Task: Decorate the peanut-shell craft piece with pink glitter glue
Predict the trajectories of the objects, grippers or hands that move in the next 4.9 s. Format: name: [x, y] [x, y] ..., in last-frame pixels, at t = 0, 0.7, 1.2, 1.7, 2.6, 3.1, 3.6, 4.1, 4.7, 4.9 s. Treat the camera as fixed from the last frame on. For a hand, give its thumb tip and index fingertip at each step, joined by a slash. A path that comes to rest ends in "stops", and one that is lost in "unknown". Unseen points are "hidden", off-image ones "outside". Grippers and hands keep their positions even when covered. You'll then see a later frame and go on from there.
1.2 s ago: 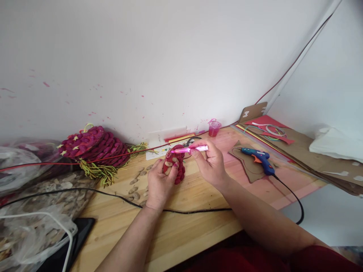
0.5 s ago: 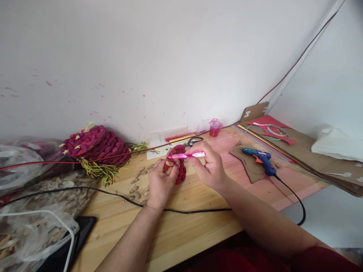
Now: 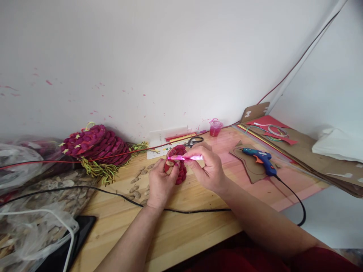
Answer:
pink and white glitter glue pen: [187, 158] [192, 149] stops
left hand: [176, 164]/[175, 168] [177, 164]/[176, 166] [180, 163]/[177, 164] stops
right hand: [187, 158]/[185, 158] [194, 149]/[193, 149] stops

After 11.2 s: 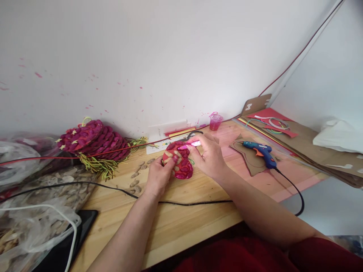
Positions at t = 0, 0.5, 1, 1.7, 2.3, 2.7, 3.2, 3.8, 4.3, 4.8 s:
pink and white glitter glue pen: [188, 145] [190, 145] [200, 137] [220, 112] [220, 113] [222, 114] [200, 145] [200, 146] stops
left hand: [181, 156]/[178, 157] [178, 153]/[174, 155] [177, 154]/[174, 157] [182, 157]/[175, 159] [183, 159]/[177, 161] [185, 159]/[180, 162] [181, 159]/[179, 159] [182, 161]/[180, 165] stops
right hand: [189, 145]/[189, 145] [189, 144]/[189, 145] [201, 133]/[200, 134] [218, 114]/[220, 114] [218, 113]/[221, 114] [223, 108]/[222, 112] [201, 142]/[201, 142] [199, 145]/[199, 146] stops

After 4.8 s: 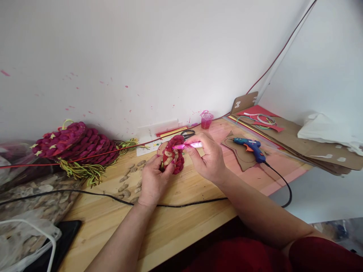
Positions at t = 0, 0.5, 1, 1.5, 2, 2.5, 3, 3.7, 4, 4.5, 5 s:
pink and white glitter glue pen: [188, 146] [190, 143] [189, 143] [190, 143] [192, 142] [191, 142] [192, 141] [185, 148] [184, 150] [183, 150] [181, 154]
right hand: [187, 145]/[186, 147] [190, 141]/[190, 142] [190, 141]/[190, 142] [190, 141]/[190, 142] [192, 140]/[192, 141] [192, 140]/[192, 141] [192, 139]/[192, 141] [185, 149]/[183, 150] [184, 151]/[182, 152] [183, 151]/[181, 153] [182, 155]/[179, 158]

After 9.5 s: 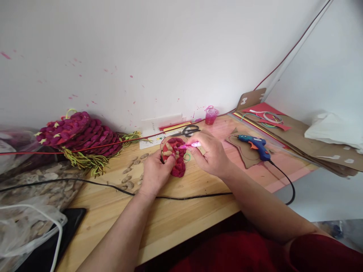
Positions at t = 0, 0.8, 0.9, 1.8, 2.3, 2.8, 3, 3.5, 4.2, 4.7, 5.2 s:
left hand: [173, 156]/[172, 160] [173, 156]/[172, 160] [173, 156]/[172, 160] [173, 156]/[171, 161] [173, 156]/[173, 160] [174, 156]/[173, 159] [173, 156]/[173, 159] [173, 156]/[173, 158] [174, 155]/[172, 153] [174, 155]/[172, 155] [175, 151]/[172, 151]
right hand: [188, 146]/[187, 149] [186, 149]/[183, 154] [186, 150]/[184, 155] [188, 148]/[186, 153] [188, 146]/[188, 148] [191, 139]/[191, 142] [191, 140]/[191, 142] [192, 140]/[191, 142] [186, 146]/[186, 149] [186, 148]/[185, 151] [190, 141]/[190, 143]

